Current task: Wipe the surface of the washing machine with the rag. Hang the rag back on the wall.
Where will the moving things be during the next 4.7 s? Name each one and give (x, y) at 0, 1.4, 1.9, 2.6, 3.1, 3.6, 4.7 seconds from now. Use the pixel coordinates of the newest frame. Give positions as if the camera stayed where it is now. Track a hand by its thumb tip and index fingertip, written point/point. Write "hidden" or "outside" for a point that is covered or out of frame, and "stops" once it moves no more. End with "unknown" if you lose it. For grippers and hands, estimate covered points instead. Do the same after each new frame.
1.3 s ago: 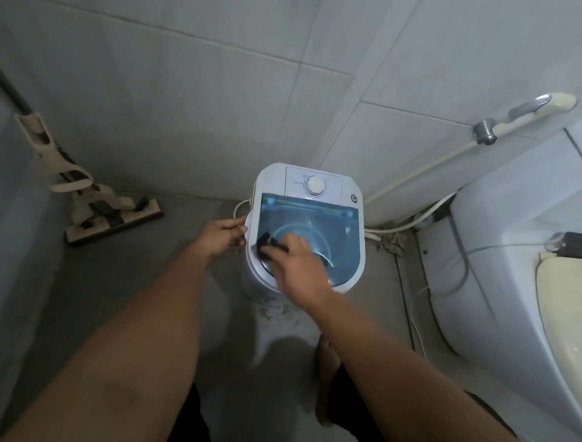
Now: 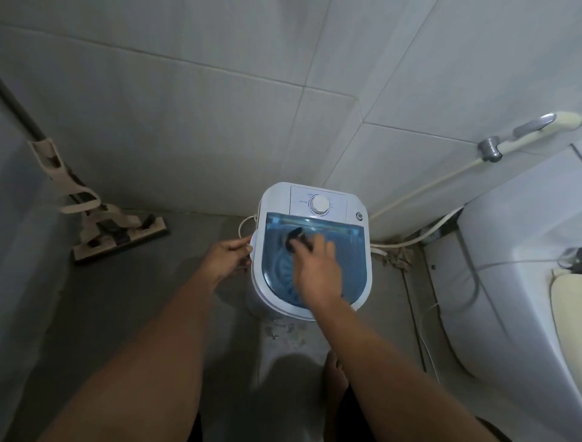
dark plaid rag: (297, 239) (301, 297) hidden hidden hidden hidden hidden
left hand: (251, 248)/(256, 237) (289, 230)/(298, 231) unknown
right hand: (297, 260)/(294, 241) (309, 247)/(307, 202) unknown

